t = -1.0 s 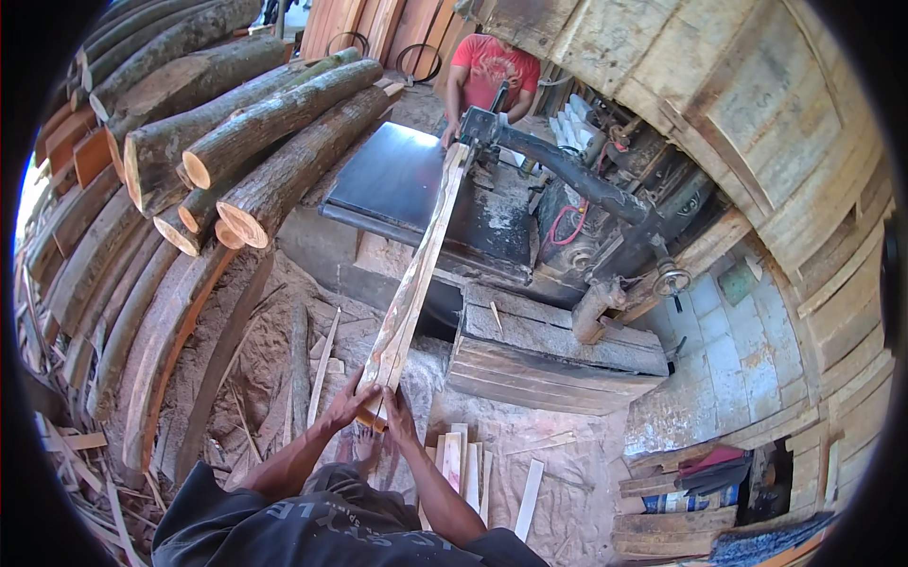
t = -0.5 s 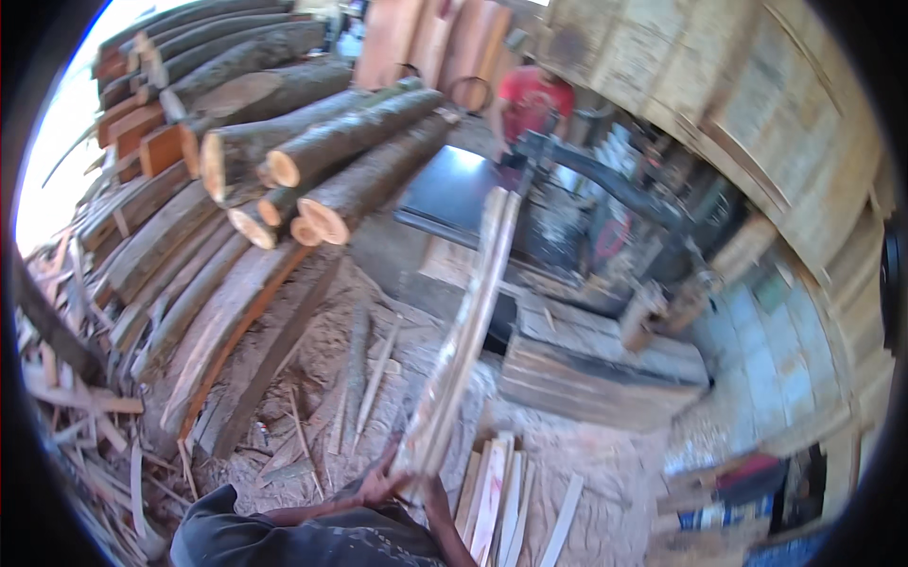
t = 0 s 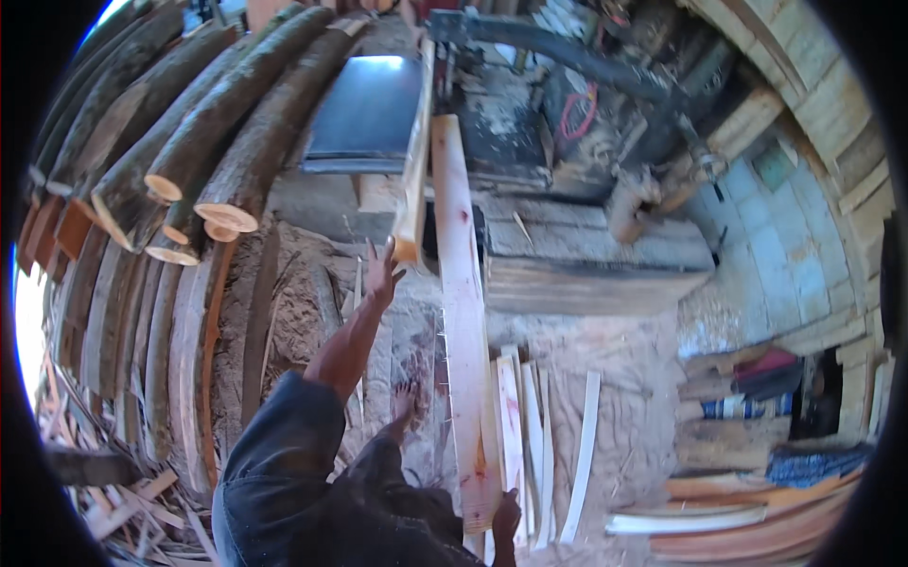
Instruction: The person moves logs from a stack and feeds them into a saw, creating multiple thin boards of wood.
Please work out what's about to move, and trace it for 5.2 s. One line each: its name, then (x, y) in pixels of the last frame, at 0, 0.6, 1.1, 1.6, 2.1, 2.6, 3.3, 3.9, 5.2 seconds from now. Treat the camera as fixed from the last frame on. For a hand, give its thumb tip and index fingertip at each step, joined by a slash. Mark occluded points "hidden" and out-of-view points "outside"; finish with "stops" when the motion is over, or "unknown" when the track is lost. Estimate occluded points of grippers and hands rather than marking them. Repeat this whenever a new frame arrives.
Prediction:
long wood plank with an orange end: (418, 149) (447, 73) (447, 73) (447, 73) (446, 105) (436, 151) (427, 231) (419, 291) hidden
pale thin board with pink stains: (464, 315) (516, 463) (515, 416) stops
thin bark-edged offcut slab: hidden hidden hidden hidden hidden hidden (392, 273) (384, 317) outside
left hand: (415, 260)/(401, 249) (406, 425)/(404, 418) (364, 377)/(360, 374) (376, 317)/(375, 321) (424, 164)/(413, 170) (417, 245)/(406, 236) (405, 386)/(391, 362) (383, 451)/(367, 422) (664, 523)/(639, 517)
right hand: (515, 494)/(499, 499) (547, 538)/(538, 538) (499, 388)/(495, 392) (478, 303)/(481, 307) (444, 167)/(445, 171) (426, 252)/(428, 246) (415, 389)/(417, 372) (419, 448)/(403, 440) outside

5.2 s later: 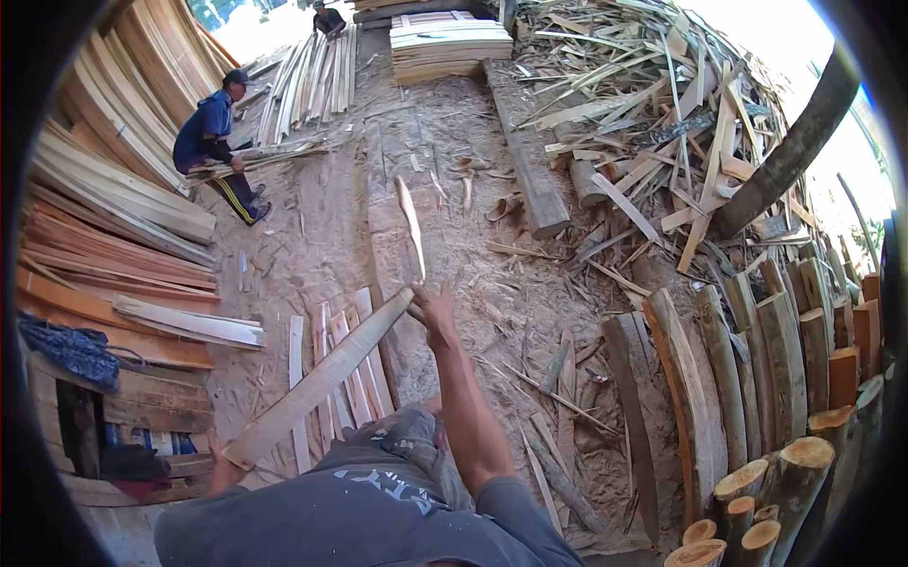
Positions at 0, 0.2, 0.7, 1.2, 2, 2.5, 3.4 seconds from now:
thin bark-edged offcut slab: (324, 377) (330, 153) hidden hidden hidden hidden hidden
left hand: (209, 420)/(236, 424) (254, 371)/(281, 375) (570, 298)/(562, 297) outside outside (446, 495)/(464, 503) (591, 455)/(597, 451)
right hand: (422, 289)/(434, 284) (396, 303)/(409, 285) (554, 561)/(555, 559) outside outside (426, 501)/(418, 509) (451, 501)/(449, 499)

